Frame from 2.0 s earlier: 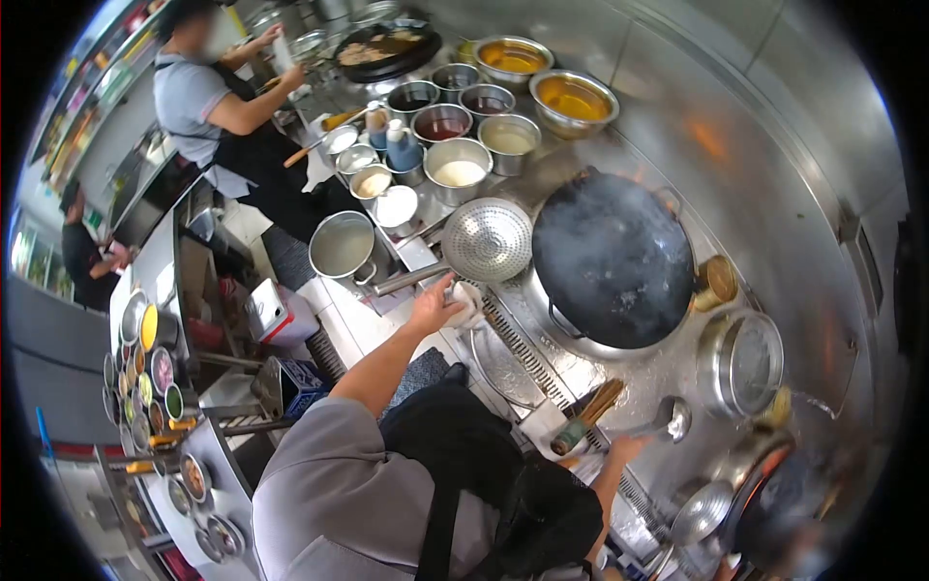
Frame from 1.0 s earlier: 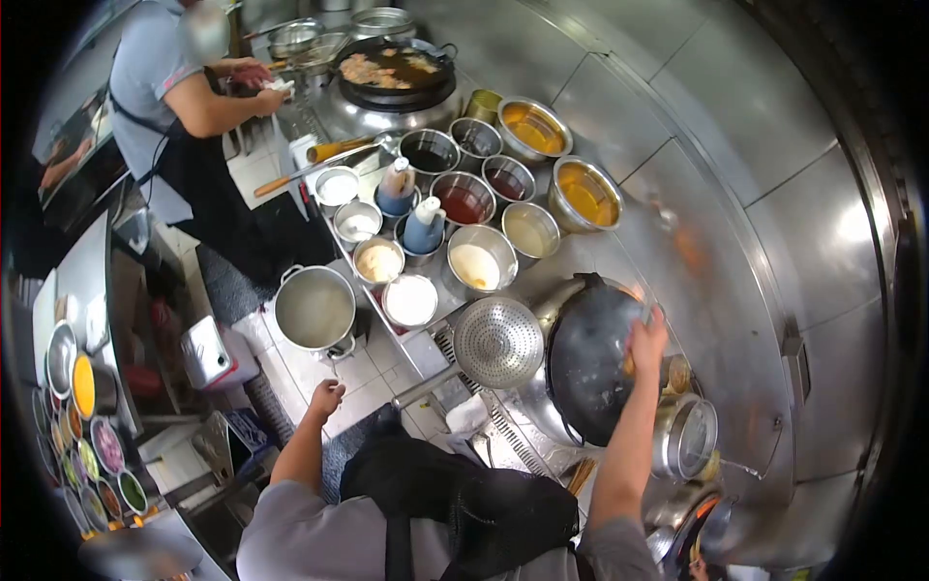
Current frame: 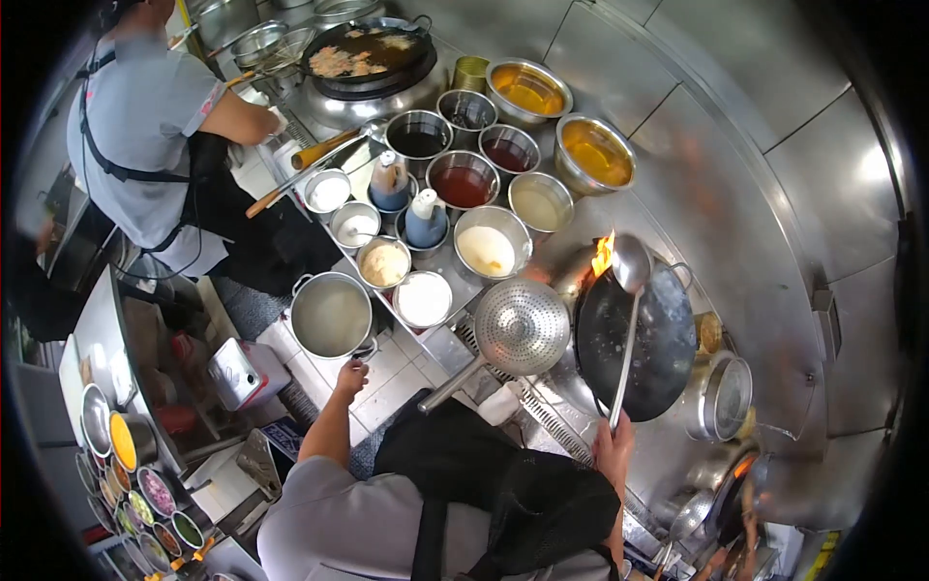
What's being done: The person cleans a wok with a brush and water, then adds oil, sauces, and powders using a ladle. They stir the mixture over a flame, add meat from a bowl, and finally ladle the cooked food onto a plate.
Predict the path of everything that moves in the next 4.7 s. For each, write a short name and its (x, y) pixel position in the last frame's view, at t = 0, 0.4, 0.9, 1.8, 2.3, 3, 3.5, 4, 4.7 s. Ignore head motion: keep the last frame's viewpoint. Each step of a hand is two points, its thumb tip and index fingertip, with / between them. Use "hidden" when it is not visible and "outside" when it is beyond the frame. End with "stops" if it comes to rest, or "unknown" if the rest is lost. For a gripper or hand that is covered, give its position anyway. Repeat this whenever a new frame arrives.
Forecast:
long steel ladle with wooden grip: (630, 331) (523, 247) (490, 235) (516, 232) (677, 386) (671, 434) (713, 404) (714, 447) (754, 385)
left hand: (368, 364)/(364, 361) (360, 414)/(360, 414) (358, 412)/(359, 411) (352, 406)/(351, 405) (467, 384)/(468, 374) (620, 426)/(613, 423) (617, 426)/(611, 419) (590, 421)/(590, 414) (502, 258)/(503, 245)
right hand: (604, 417)/(612, 402) (533, 312)/(535, 291) (501, 261)/(501, 268) (543, 272)/(537, 280) (681, 435)/(674, 424) (655, 494)/(671, 475) (699, 420)/(711, 404) (697, 456)/(704, 450) (734, 409)/(747, 400)

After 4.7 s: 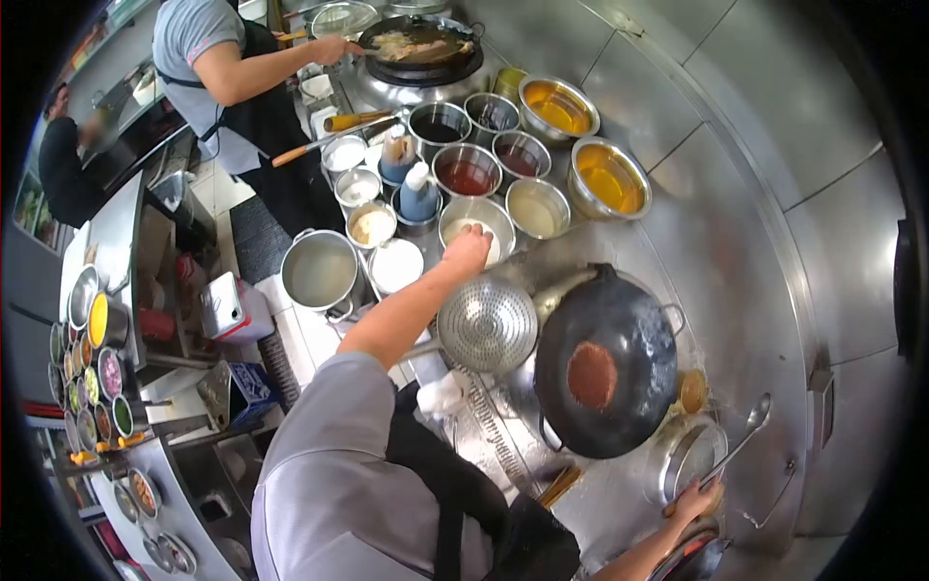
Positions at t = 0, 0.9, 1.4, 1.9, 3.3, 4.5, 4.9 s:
long steel ladle with wooden grip: (726, 456) (618, 340) (562, 352) (560, 358) (600, 452) (593, 444) (595, 461)
small steel vegetable bowl: (177, 553) (177, 553) (177, 553) (177, 553) (177, 553) (142, 479) (343, 402)
left hand: (483, 249)/(488, 237) (476, 254)/(479, 240) (563, 251)/(561, 239) (552, 251)/(554, 248) (225, 468)/(219, 460) (164, 507)/(159, 508) (328, 435)/(326, 415)
right hand: (697, 477)/(715, 471) (594, 428)/(610, 406) (559, 418)/(562, 393) (555, 431)/(556, 403) (575, 474)/(595, 459) (586, 477)/(591, 458) (590, 491)/(587, 477)

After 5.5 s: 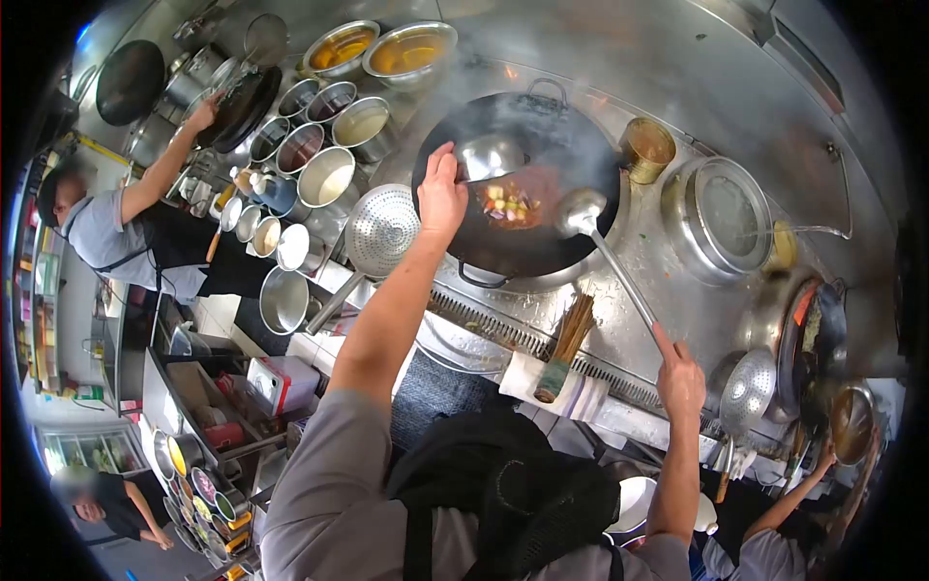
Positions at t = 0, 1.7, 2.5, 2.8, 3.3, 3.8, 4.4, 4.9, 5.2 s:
long steel ladle with wooden grip: (621, 276) (515, 271) (573, 226) (613, 270) (577, 231) (587, 279) (522, 225) (528, 237) (588, 280)
white cloth: (386, 307) (386, 307) (386, 307) (386, 307) (386, 307) (386, 307) (393, 298) (436, 283) (481, 281)
small steel vegetable bowl: (488, 158) outside hidden hidden hidden hidden hidden hidden hidden
small steel meat bowl: hidden (271, 553) (433, 202) (486, 148) (279, 305) (259, 531) hidden hidden hidden
left hand: (454, 177)/(452, 161) (291, 551)/(290, 549) (415, 229)/(411, 217) (455, 171)/(455, 161) (299, 324)/(292, 320) (268, 519)/(273, 518) (397, 303)/(383, 284) (423, 258)/(449, 261) (491, 265)/(496, 266)
right hand: (670, 361)/(659, 323) (526, 292)/(530, 290) (597, 305)/(596, 266) (658, 351)/(646, 314) (584, 279)/(587, 247) (665, 359)/(652, 319) (568, 303)/(568, 268) (557, 302)/(563, 270) (592, 365)/(610, 336)

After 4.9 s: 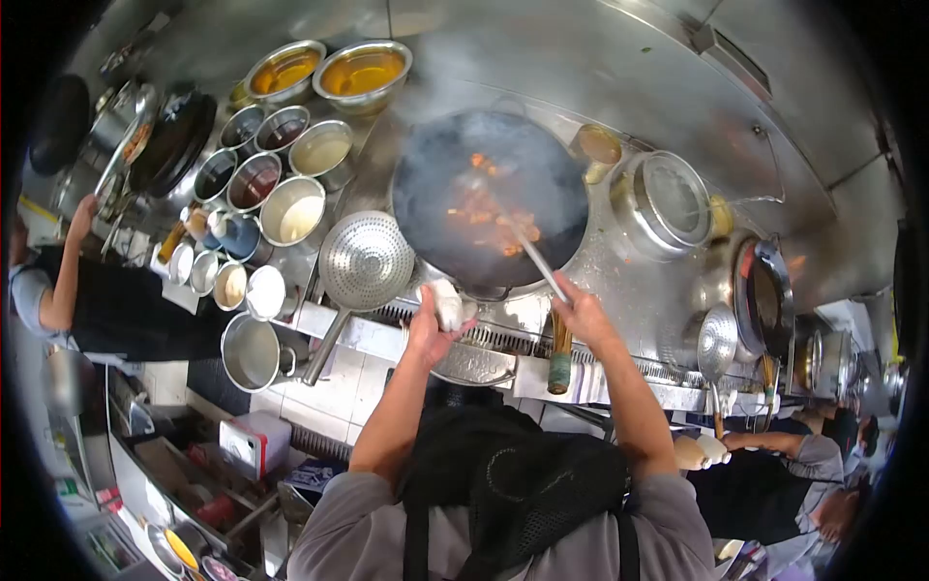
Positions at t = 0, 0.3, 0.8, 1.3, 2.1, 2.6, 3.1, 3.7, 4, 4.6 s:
long steel ladle with wooden grip: (525, 247) (587, 276) (560, 316) (571, 322) (559, 301) (566, 298) (564, 292) (389, 93) (383, 86) (548, 326)
large black wok: (491, 199) (494, 194) (497, 235) (494, 248) (501, 227) (505, 229) (499, 203) (487, 189) (493, 191) (485, 231)
white cloth: (446, 305) (485, 295) (484, 364) (478, 386) (491, 339) (491, 344) (484, 298) (480, 289) (486, 292) (443, 328)
left hand: (426, 282)/(448, 281) (489, 279)/(492, 279) (486, 357)/(489, 351) (483, 370)/(487, 362) (493, 323)/(499, 323) (495, 330)/(500, 328) (486, 280)/(489, 278) (481, 269)/(473, 272) (493, 275)/(479, 276) (454, 312)/(461, 300)
right hand: (562, 300)/(562, 271) (607, 347)/(616, 319) (611, 384)/(609, 355) (629, 378)/(621, 348) (620, 362)/(612, 333) (617, 343)/(613, 316) (597, 377)/(604, 342) (421, 132)/(425, 111) (413, 113)/(419, 96) (589, 409)/(590, 375)

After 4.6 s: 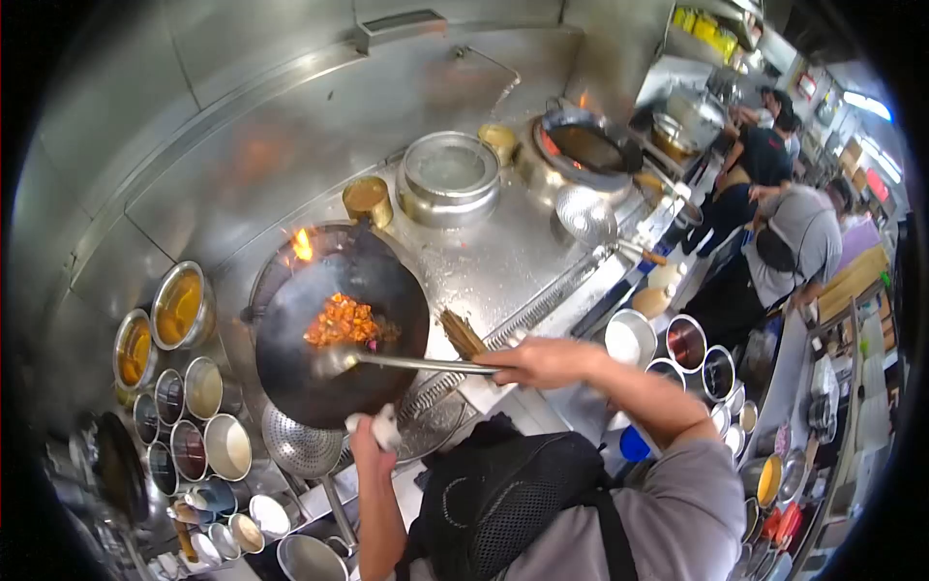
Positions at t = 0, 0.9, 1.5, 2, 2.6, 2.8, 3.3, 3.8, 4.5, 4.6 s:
long steel ladle with wooden grip: (414, 363) (416, 355) (452, 390) (413, 313) (358, 398) (367, 431) (406, 427) (406, 377) (408, 372) (389, 347)
large black wok: (343, 338) (353, 389) (336, 429) (312, 400) (278, 412) (299, 440) (281, 398) (303, 415) (313, 384) (312, 385)
white cloth: (377, 427) (415, 443) (421, 458) (412, 433) (394, 439) (397, 464) (374, 446) (377, 442) (385, 442) (385, 438)
left hand: (373, 411)/(371, 398) (412, 429)/(407, 421) (413, 437)/(411, 429) (405, 421)/(402, 411) (388, 430)/(369, 422) (387, 444)/(383, 433) (370, 440)/(354, 427) (371, 429)/(368, 421) (384, 435)/(357, 428) (386, 432)/(361, 424)
right hand: (502, 380)/(479, 359) (492, 358)/(469, 343) (530, 373)/(505, 363) (502, 358)/(485, 333) (397, 415)/(389, 408) (395, 425)/(398, 431) (448, 437)/(450, 430) (461, 411)/(446, 391) (478, 389)/(452, 379) (480, 376)/(448, 361)

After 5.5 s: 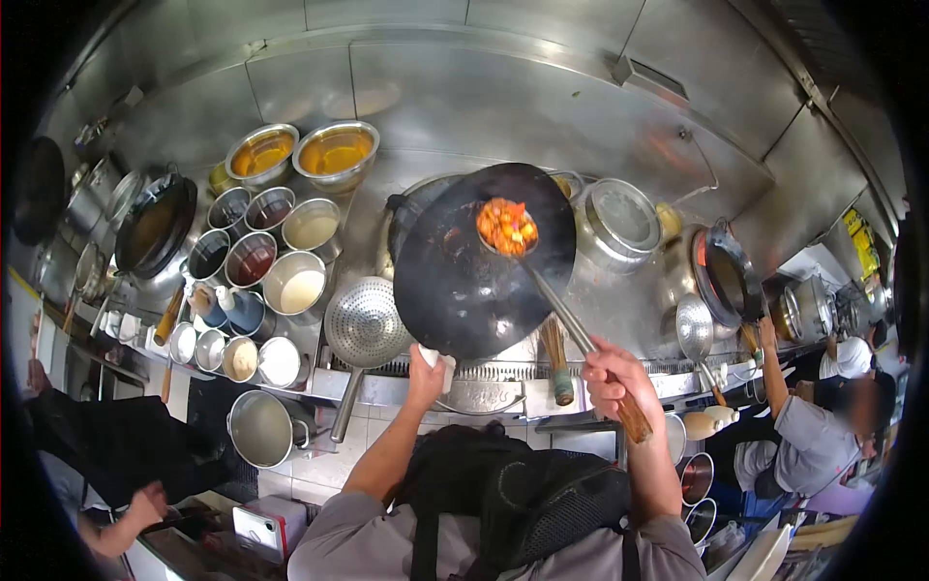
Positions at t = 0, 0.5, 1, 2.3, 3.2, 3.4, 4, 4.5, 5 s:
long steel ladle with wooden grip: (557, 308) (520, 316) outside outside outside outside outside outside outside
large black wok: (485, 261) (470, 271) (474, 358) stops
white cloth: (437, 365) (440, 334) (456, 555) outside outside outside outside stops
left hand: (440, 357)/(425, 339) (432, 321)/(416, 333) (442, 561)/(448, 569) outside outside outside outside outside outside
right hand: (593, 355)/(584, 343) (596, 355)/(569, 328) (455, 559)/(423, 561) outside outside outside outside outside outside

